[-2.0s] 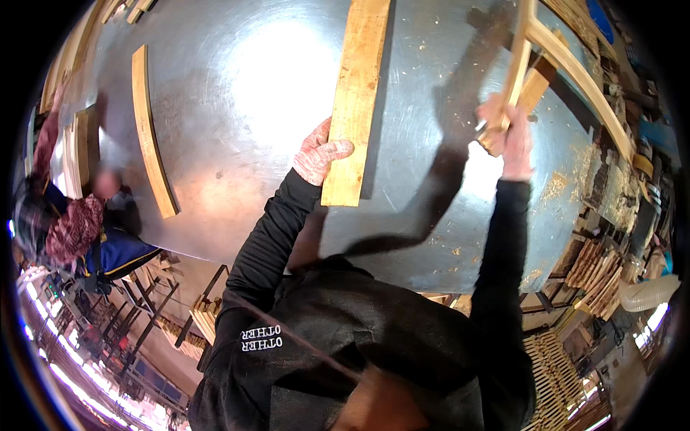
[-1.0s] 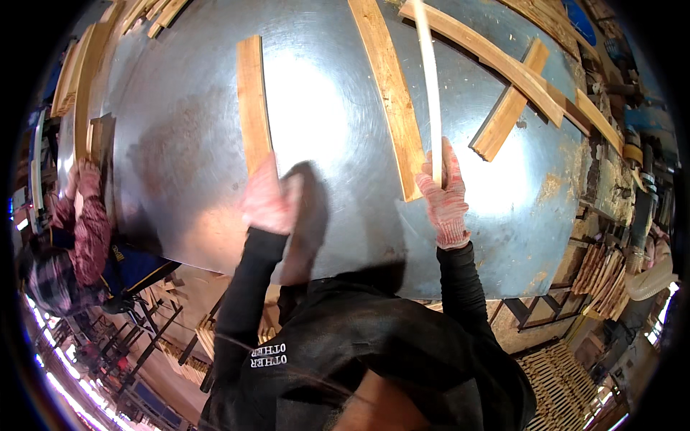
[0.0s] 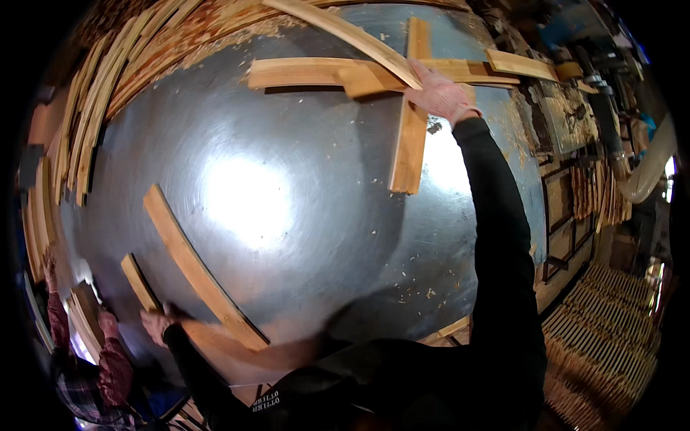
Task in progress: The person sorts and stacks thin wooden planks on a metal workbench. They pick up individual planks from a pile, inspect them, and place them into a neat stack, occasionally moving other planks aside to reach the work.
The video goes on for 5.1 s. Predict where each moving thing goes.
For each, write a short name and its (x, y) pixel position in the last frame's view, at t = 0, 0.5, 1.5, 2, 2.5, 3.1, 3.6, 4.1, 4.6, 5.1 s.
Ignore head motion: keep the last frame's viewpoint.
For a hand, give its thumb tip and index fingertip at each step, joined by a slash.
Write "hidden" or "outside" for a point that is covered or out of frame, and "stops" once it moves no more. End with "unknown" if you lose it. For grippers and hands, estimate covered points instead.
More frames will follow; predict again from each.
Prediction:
wooden plank: (144, 291) (159, 324) hidden hidden hidden hidden hidden hidden hidden hidden
wooden plank: (345, 32) (264, 193) (368, 59) (258, 259) (196, 359) (185, 403) stops
wooden plank: (199, 272) (203, 261) (353, 52) (241, 254) (182, 357) (183, 403) stops
wooden plank: (412, 119) (412, 119) (412, 119) (331, 289) (277, 302) (277, 302) (277, 302) (277, 302) (267, 291) (226, 334)
wooden plank: (369, 80) (369, 80) (414, 85) (262, 203) (241, 322) (241, 322) (229, 342) (233, 327) (229, 326) (206, 333)
wooden plank: (523, 66) (523, 66) (523, 66) (523, 66) (312, 134) (332, 148) (284, 240) (236, 327) (233, 336) (207, 350)
wooden plank: hidden hidden hidden (319, 244) (239, 282) (239, 282) (239, 282) (231, 271) stops
left hand: (167, 305)/(145, 310) (225, 266)/(215, 265) (360, 68)/(338, 61) (282, 296)/(280, 274) (218, 340)/(215, 340) (274, 325)/(227, 322) (239, 339)/(239, 320) (239, 316)/(233, 302) (234, 313)/(234, 302) (235, 319)/(209, 322)
right hand: (408, 89)/(414, 61) (323, 264)/(321, 239) (401, 92)/(440, 92) (310, 252)/(313, 200) (265, 158)/(329, 131) (272, 213)/(274, 165) (285, 291)/(287, 254) (259, 320)/(240, 289) (293, 321)/(289, 288) (238, 328)/(232, 305)

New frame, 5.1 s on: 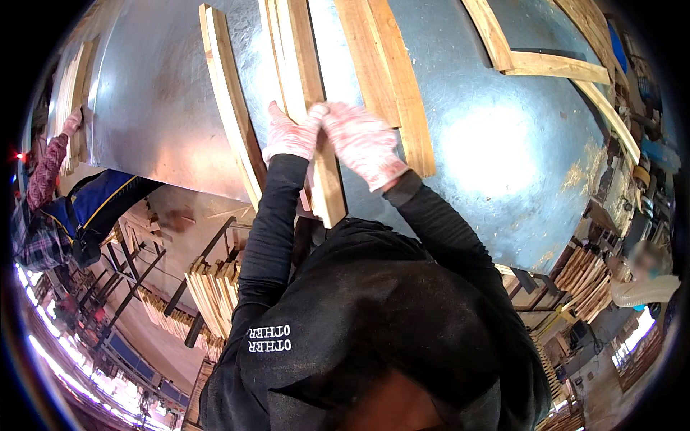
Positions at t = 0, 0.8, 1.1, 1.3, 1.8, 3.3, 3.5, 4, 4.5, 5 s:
wooden plank: (315, 113) (298, 103) (159, 114) (139, 91) (101, 50) (101, 50) (101, 50) hidden hidden hidden
wooden plank: (289, 97) (278, 95) (147, 120) (126, 96) (93, 51) (93, 51) (93, 51) hidden hidden hidden
wooden plank: (302, 102) (285, 93) (147, 119) (129, 94) (97, 51) (97, 51) (97, 51) hidden hidden hidden
wooden plank: (403, 81) (387, 43) (278, 72) (261, 75) (241, 101) stops
wooden plank: (487, 30) (487, 30) (487, 30) (487, 30) (487, 30) outside outside (455, 46) (407, 68) (412, 98)
wooden plank: hidden hidden hidden hidden hidden hidden hidden (476, 49) (454, 79) (454, 79)
wooden plank: (557, 66) (557, 66) (557, 66) (557, 66) (557, 66) (512, 47) (514, 48) (512, 58) (501, 60) (425, 90)
left hand: (323, 112)/(269, 106) (299, 96)/(264, 76) (170, 104)/(140, 93) (156, 100)/(126, 96) (253, 129)/(206, 109) (148, 132)/(140, 136) (151, 123)/(142, 132) (423, 90)/(424, 86) (360, 117)/(367, 115) (405, 100)/(404, 104)
right hand: (328, 119)/(340, 92) (388, 131)/(413, 98) (336, 151)/(342, 116) (315, 162)/(321, 128) (362, 58)/(390, 27) (493, 78)/(519, 61) (482, 79)/(508, 64) (443, 133)/(447, 109) (463, 88)/(502, 87) (420, 103)/(422, 83)

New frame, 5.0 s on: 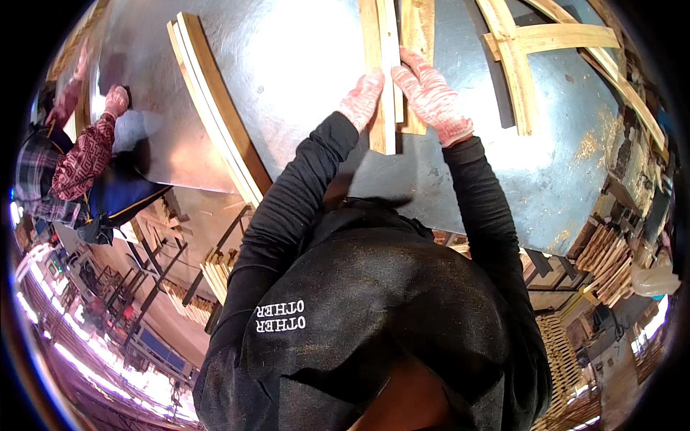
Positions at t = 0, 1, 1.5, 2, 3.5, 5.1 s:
wooden plank: (377, 70) outside (190, 75) (191, 77) (199, 16) (208, 66)
wooden plank: (417, 59) (417, 59) (375, 4) (366, 33) (216, 34) (218, 67)
wooden plank: (392, 59) outside (196, 70) (197, 74) hidden hidden
wooden plank: (515, 59) (515, 59) (389, 19) (367, 39) (234, 31) (224, 69)
wooden plank: (555, 37) (555, 37) (555, 37) (503, 4) hidden (426, 0)
wooden plank: hidden hidden hidden hidden outside (507, 54)
left hand: (382, 73)/(388, 78) (216, 76)/(195, 55) (242, 81)/(209, 70) (374, 85)/(369, 78) (228, 126)/(198, 121) (378, 7)/outside
right hand: (394, 74)/(398, 54) (487, 48)/(520, 27) (392, 92)/(425, 54) (488, 20)/(510, 30) outside (539, 8)/outside

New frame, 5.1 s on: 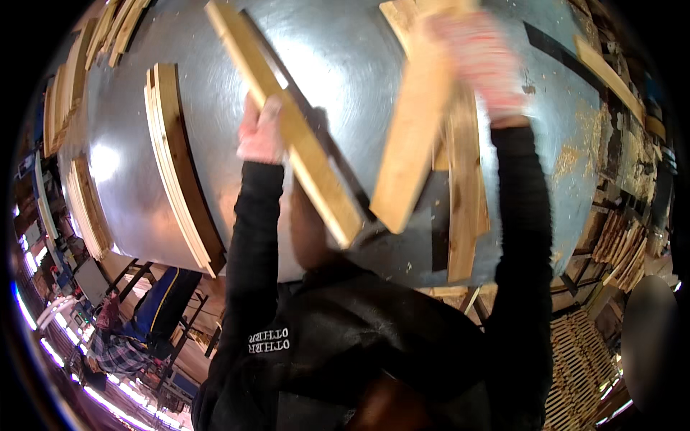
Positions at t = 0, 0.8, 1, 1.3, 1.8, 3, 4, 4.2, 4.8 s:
wooden plank: (286, 124) (334, 164) (335, 171) (346, 160) (258, 161) (250, 142) (241, 129) (218, 142) (206, 162)
wooden plank: (418, 119) (435, 174) (369, 166) (368, 158) (276, 157) (270, 144) (260, 137) (237, 147) (231, 153)
wooden plank: hidden hidden hidden hidden hidden (536, 38) (410, 18) (392, 62) (224, 173)
wooden plank: hidden hidden hidden hidden (494, 37) (494, 37) (458, 8) (417, 30) (309, 92)
left hand: (284, 104)/(271, 85) (358, 144)/(317, 127) (341, 140)/(334, 127) (362, 152)/(317, 133) (287, 176)/(250, 163) (315, 196)/(254, 179) (294, 183)/(239, 164) (266, 192)/(219, 177) (282, 201)/(221, 187)
right hand: (450, 33)/(442, 20) (444, 144)/(441, 125) (376, 133)/(384, 119) (438, 150)/(469, 121) (342, 156)/(358, 125) (311, 130)/(323, 96) (426, 4)/(465, 10) (405, 13)/(425, 12) (237, 144)/(260, 118)

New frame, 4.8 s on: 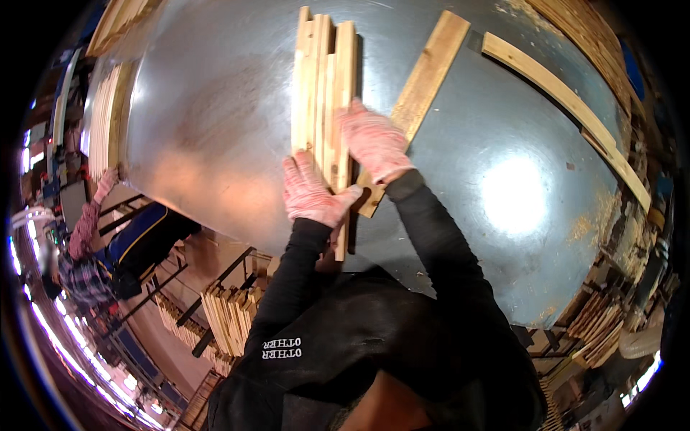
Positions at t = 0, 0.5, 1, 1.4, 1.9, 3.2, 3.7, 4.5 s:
wooden plank: (304, 119) (288, 125) (288, 108) (282, 122) (285, 148) (169, 140) (163, 157) (149, 164)
wooden plank: (319, 124) (302, 136) (301, 116) (299, 125) (300, 146) (175, 136) (174, 149) (171, 143)
wooden plank: (343, 135) (320, 151) (324, 122) (321, 130) (305, 151) (160, 146) (170, 167) (185, 177)
wooden plank: (418, 102) (352, 139) (337, 123) (333, 120) (324, 144) (156, 150) (162, 171) (143, 164)
wooden plank: (555, 86) (555, 86) (479, 40) (349, 125) (337, 138) (200, 146) (216, 157) (231, 145)
left hand: (351, 189)/(294, 152) (325, 182)/(270, 150) (324, 194)/(281, 155) (332, 192)/(275, 159) (306, 106)/(289, 88) (183, 177)/(169, 161) (201, 227)/(207, 225) (193, 219)/(204, 215)
right hand: (336, 117)/(359, 105) (350, 158)/(366, 131) (497, 53)/(501, 43) (331, 186)/(354, 161) (322, 110)/(344, 84) (191, 97)/(199, 72) (197, 60)/(213, 33) (200, 121)/(211, 104)

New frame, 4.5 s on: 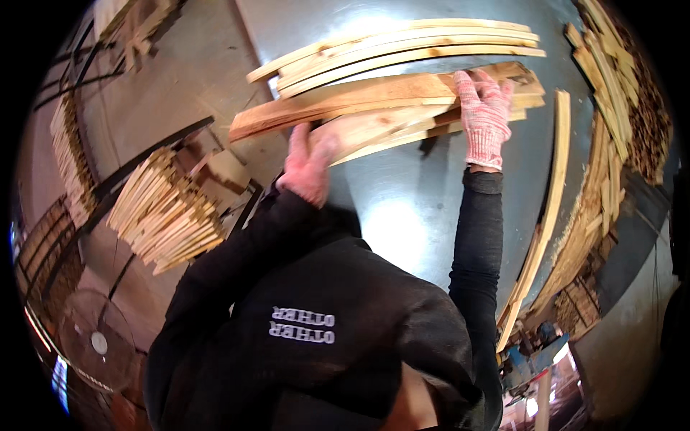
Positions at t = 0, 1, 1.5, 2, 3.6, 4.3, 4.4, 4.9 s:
wooden plank: (383, 34) (383, 34) (383, 34) (405, 46) hidden hidden hidden hidden
wooden plank: (377, 93) (416, 104) (493, 185) (429, 111) (354, 350) (363, 336) (368, 342) hidden
wooden plank: (410, 121) (410, 121) (410, 121) (410, 87) hidden hidden hidden hidden
wooden plank: (415, 135) (415, 135) (415, 135) (413, 94) hidden hidden hidden hidden
left hand: (321, 143)/(307, 125) (330, 183)/(304, 137) (401, 108)/(385, 38) (380, 88)/(359, 25) (400, 380)/(416, 367) (390, 354)/(392, 348) (398, 368)/(399, 362) (469, 284)/(476, 266)
right hand: (452, 80)/(468, 79) (585, 200)/(603, 216) (455, 172)/(463, 164) (388, 115)/(399, 104) (355, 342)/(354, 342) (353, 320)/(353, 319) (360, 330)/(361, 329) (492, 287)/(509, 293)

